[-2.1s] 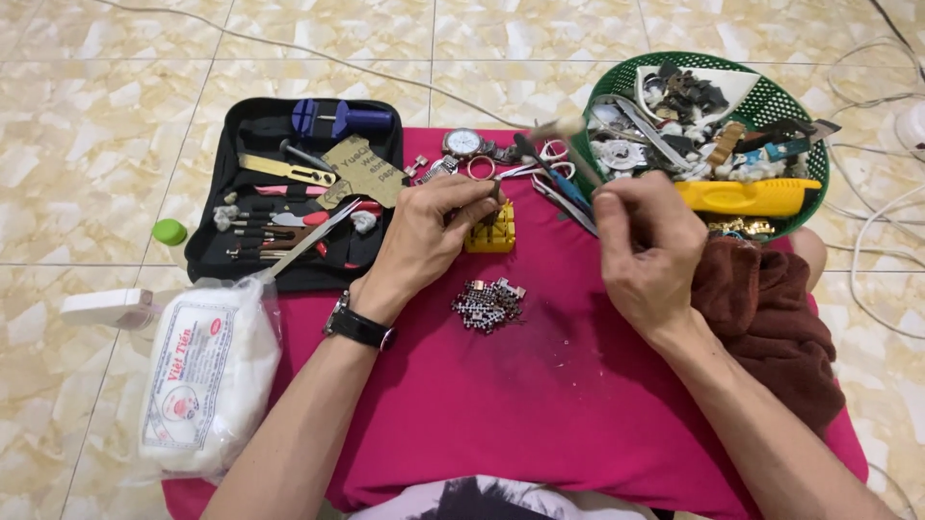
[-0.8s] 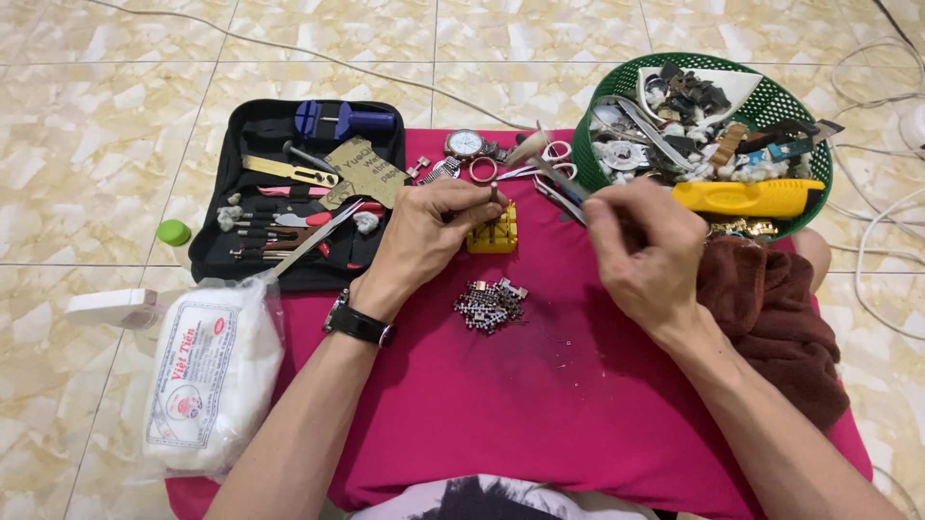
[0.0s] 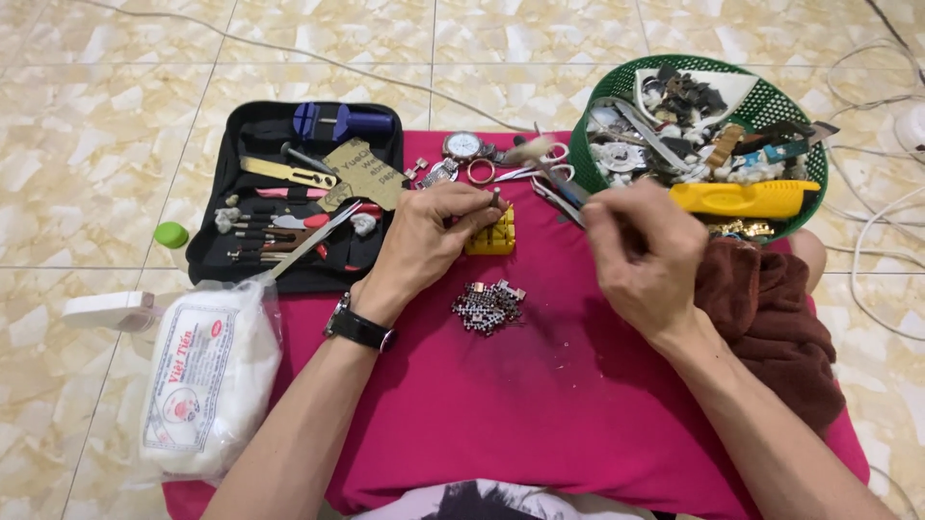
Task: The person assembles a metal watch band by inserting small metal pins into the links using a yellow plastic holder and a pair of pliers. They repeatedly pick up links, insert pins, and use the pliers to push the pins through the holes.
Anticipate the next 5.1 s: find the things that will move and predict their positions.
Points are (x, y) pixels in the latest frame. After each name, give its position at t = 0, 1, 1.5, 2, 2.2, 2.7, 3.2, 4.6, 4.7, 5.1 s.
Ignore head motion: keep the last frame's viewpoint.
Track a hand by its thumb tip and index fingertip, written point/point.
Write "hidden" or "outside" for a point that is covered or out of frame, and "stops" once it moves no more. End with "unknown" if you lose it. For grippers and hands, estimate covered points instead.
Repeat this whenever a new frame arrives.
small watchmaker's hammer: (572, 194) hidden hidden hidden (555, 234) stops
thin metal pin punch: (496, 196) (455, 162) (464, 164) (467, 161) (437, 148) (464, 156) (454, 151) (455, 159) stops
metal watch band piece with gold clasp: (490, 218) (467, 202) (473, 213) (475, 216) (451, 200) (473, 213) stops
left hand: (494, 213)/(501, 200) (469, 169)/(474, 160) (484, 175)/(488, 165) (481, 171)/(485, 168) (449, 153)/(456, 154) (475, 166)/(475, 164) (462, 154)/(468, 155) (460, 163)/(467, 163) (462, 162)/(469, 163) (468, 169)/(477, 168)
right hand: (592, 200)/(585, 208) (498, 234)/(505, 240) (494, 205)/(502, 204) (497, 210)/(500, 223) (488, 257)/(497, 271) (486, 217)/(488, 209) (496, 217)/(497, 210) (490, 215)/(486, 208) stops

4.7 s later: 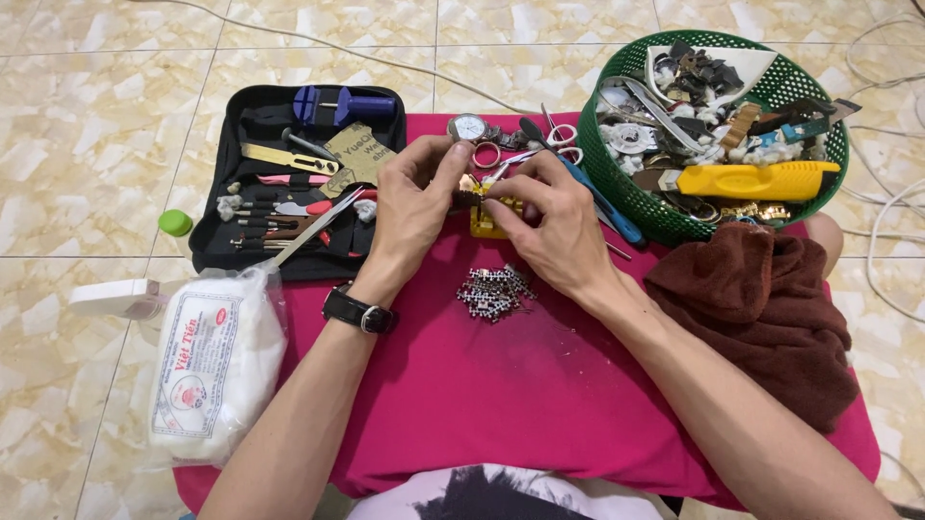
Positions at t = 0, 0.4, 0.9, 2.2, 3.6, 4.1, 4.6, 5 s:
small watchmaker's hammer: (564, 221) (564, 221) (564, 221) (564, 221) (545, 187) (563, 219) stops
thin metal pin punch: (460, 142) (465, 144) (479, 158) (473, 162) (482, 171) (447, 146) (437, 144) (458, 152)
left hand: (465, 145)/(473, 145) (472, 152)/(481, 151) (482, 164)/(489, 163) (481, 171)/(485, 172) (482, 184)/(487, 176) (458, 157)/(466, 153) (448, 149)/(458, 147) (470, 160)/(473, 162)
right hand: (492, 199)/(488, 192) (489, 200)/(488, 189) (494, 199)/(493, 192) (493, 200)/(492, 190) (560, 192)/(550, 188) (515, 193)/(513, 187) (505, 268)/(513, 266) (484, 193)/(488, 201)

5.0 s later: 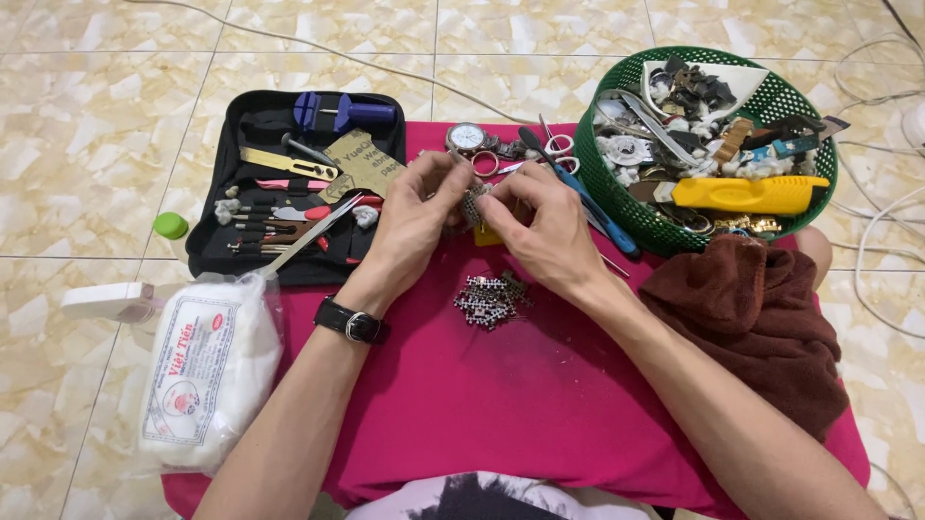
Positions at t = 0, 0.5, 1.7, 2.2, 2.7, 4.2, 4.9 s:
small watchmaker's hammer: (564, 230) (564, 230) (564, 230) (564, 230) (564, 230) (540, 201) (546, 171)
thin metal pin punch: (458, 159) (438, 146) (469, 164) (473, 168) (477, 168) (486, 174) (487, 174)
left hand: (470, 167)/(473, 169) (448, 149)/(458, 156) (470, 169)/(478, 172) (476, 173)/(480, 173) (483, 171)/(487, 173) (490, 184)/(495, 174) (487, 184)/(492, 174)
right hand: (484, 200)/(488, 207) (490, 222)/(493, 225) (482, 235)/(489, 191) (486, 234)/(491, 195) (495, 200)/(495, 194) (550, 206)/(554, 204) (567, 186)/(553, 178)

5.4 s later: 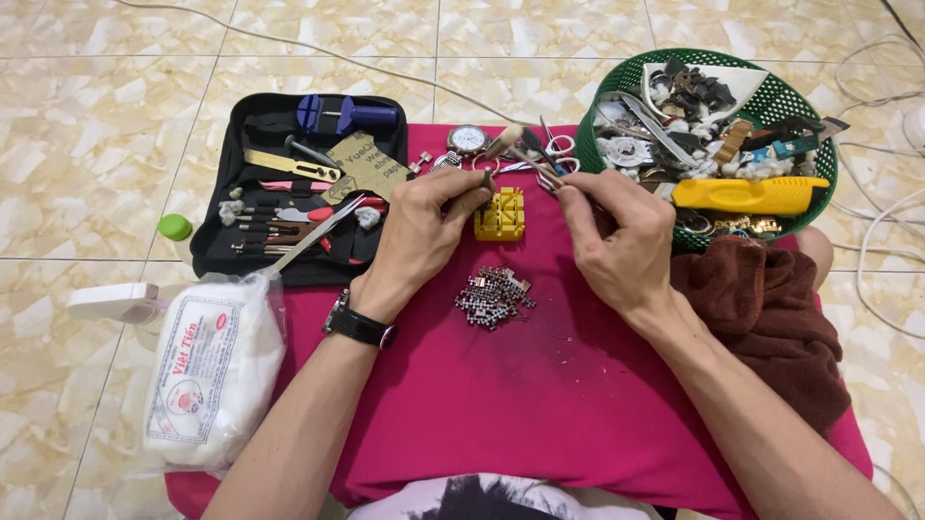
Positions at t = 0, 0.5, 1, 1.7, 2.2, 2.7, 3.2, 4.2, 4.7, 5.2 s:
small watchmaker's hammer: (546, 172) (534, 204) (546, 215) stops
thin metal pin punch: (488, 181) (473, 169) (463, 158) (441, 147) (448, 150) (440, 146) (420, 135) (464, 160) (481, 197) hidden
yellow plastic band holder: (500, 215) (500, 215) (496, 227) (494, 225) (494, 225) (499, 224) (512, 195) (527, 172) stops
metal watch band piece with gold clasp: (486, 202) (476, 198) (471, 197) (462, 188) (468, 207) (454, 209) (465, 193) stops
left hand: (488, 190)/(495, 180) (473, 179)/(483, 170) (466, 170)/(478, 160) (452, 155)/(460, 149) (461, 159)/(469, 155) (449, 155)/(459, 153) (430, 142)/(437, 137) (470, 173)/(468, 165) (487, 206)/(487, 201) (456, 192)/(446, 189)
right hand: (569, 185)/(559, 184) (551, 211)/(546, 206) (485, 225)/(495, 207) (497, 267)/(512, 262) (487, 207)/(490, 209) (503, 246)/(499, 200) (515, 220)/(515, 186) (534, 203)/(529, 167) (543, 194)/(536, 161) (535, 199)/(528, 176)

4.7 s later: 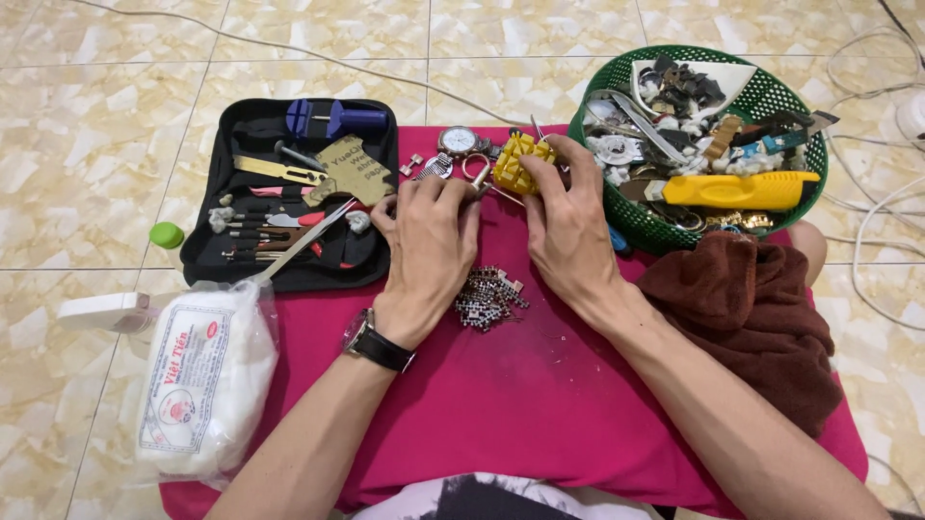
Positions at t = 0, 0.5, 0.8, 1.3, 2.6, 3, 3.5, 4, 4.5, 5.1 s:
small watchmaker's hammer: (529, 208) (529, 208) (529, 208) (529, 208) (510, 205) (527, 185) (557, 194) stops
yellow plastic band holder: (522, 163) (521, 168) (522, 167) (518, 161) (271, 170) stops
left hand: (476, 205)/(476, 199) (445, 191)/(435, 188) (434, 195)/(424, 190) (452, 192)/(432, 184) (465, 217)/(457, 189) (451, 208)/(452, 194) (438, 203)/(451, 189) (408, 181)/(428, 176) (446, 188)/(448, 186) (451, 186)/(464, 183)
right hand: (532, 191)/(523, 158) (524, 197)/(516, 174) (524, 212)/(523, 199) (526, 187)/(524, 153) (533, 226)/(527, 224) (561, 209)/(542, 206) (524, 228)/(502, 210) (536, 213)/(518, 205) (553, 200)/(518, 194) (445, 261)/(441, 244)

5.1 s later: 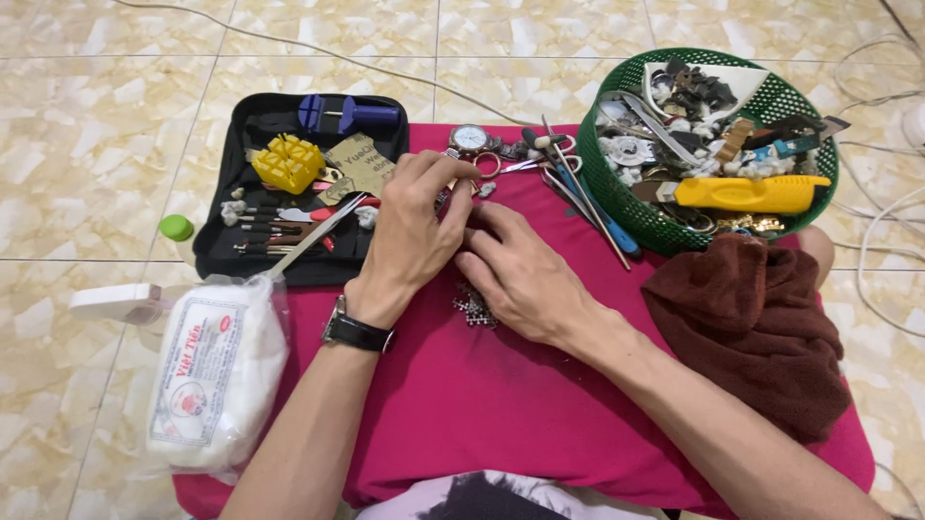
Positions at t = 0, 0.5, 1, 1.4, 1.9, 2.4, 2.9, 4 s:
thin metal pin punch: hidden hidden hidden hidden hidden hidden (453, 248) (456, 214)
pile of metal band links: (478, 305) (502, 291) (512, 289) stops
small white-handled scissors: (545, 159) (545, 159) (545, 159) (509, 170) (505, 172) (502, 175) (496, 161) (495, 177)
left hand: (467, 180)/(480, 177) (473, 184)/(486, 177) (463, 193)/(462, 186) (463, 193)/(463, 188) (478, 195)/(476, 194) (459, 180)/(460, 183) (451, 170)/(452, 173) (453, 219)/(448, 216)
right hand: (460, 254)/(456, 238) (479, 296)/(483, 285) (519, 187)/(511, 179) (529, 166)/(520, 168) (495, 190)/(488, 189) (546, 174)/(528, 175) (557, 180)/(546, 168) (514, 193)/(496, 178)

